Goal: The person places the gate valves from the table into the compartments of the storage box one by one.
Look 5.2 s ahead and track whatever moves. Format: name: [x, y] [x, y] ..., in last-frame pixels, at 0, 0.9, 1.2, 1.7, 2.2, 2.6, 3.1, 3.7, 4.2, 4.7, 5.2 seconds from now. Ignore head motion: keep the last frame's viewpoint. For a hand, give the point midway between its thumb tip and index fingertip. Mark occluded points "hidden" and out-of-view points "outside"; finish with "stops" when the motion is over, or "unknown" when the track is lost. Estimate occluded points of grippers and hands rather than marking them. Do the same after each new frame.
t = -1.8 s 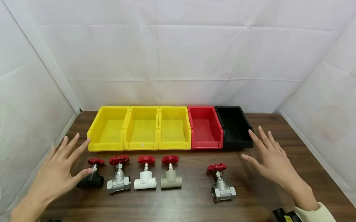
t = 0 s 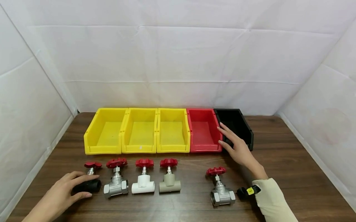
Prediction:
black gate valve with red handwheel: [90, 178] [90, 178] [90, 178] [90, 177] [88, 174] [85, 167] [90, 155] [96, 144] [103, 136] [106, 131] [108, 129]
left hand: [99, 183] [101, 184] [100, 183] [99, 183] [98, 179] [96, 171] [100, 160] [106, 148] [112, 140] [116, 135] [118, 134]

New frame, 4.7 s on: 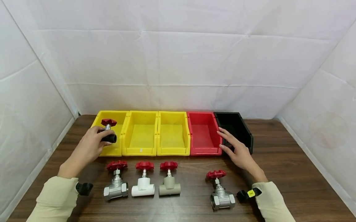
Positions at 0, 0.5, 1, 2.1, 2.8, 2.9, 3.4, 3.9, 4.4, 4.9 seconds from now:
left hand: [117, 137] [119, 136] [119, 135] [121, 136] [122, 137] [122, 137] [122, 138] [121, 138] [120, 138] [114, 147]

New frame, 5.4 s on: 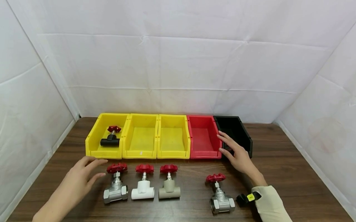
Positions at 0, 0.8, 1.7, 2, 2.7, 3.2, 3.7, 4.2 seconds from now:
left hand: [111, 166] [125, 184] [129, 190] stops

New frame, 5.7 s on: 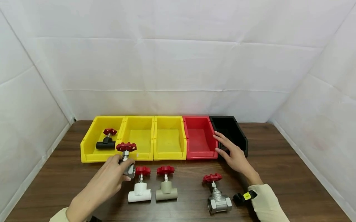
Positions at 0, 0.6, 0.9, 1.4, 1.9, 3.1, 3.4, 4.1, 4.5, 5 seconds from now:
steel gate valve with red handwheel: [125, 162] [134, 146] [134, 140] [137, 136] [138, 136] [139, 140] stops
left hand: [136, 166] [144, 152] [143, 147] [146, 143] [147, 141] [147, 143] [147, 143] [148, 141] [148, 141] [149, 149]

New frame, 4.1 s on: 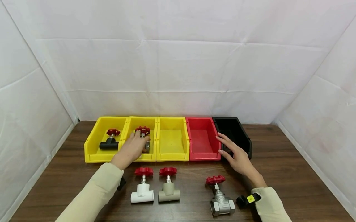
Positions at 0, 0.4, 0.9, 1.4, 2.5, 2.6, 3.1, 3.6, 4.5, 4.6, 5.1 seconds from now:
left hand: [150, 142] [151, 142] [152, 150] [147, 171] [155, 193] [155, 193] [155, 195] [154, 195] [155, 194] [155, 194] [158, 188]

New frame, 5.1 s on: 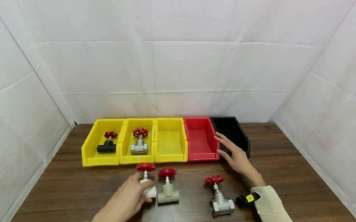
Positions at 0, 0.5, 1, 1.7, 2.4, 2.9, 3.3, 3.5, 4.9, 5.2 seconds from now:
white gate valve with red handwheel: [145, 183] [153, 171] [160, 163] [166, 155] [168, 146] [170, 141] [170, 137] [171, 138] [169, 142] [169, 142]
left hand: [156, 189] [164, 178] [170, 170] [173, 159] [177, 151] [180, 146] [180, 144] [180, 144] [178, 147] [177, 146]

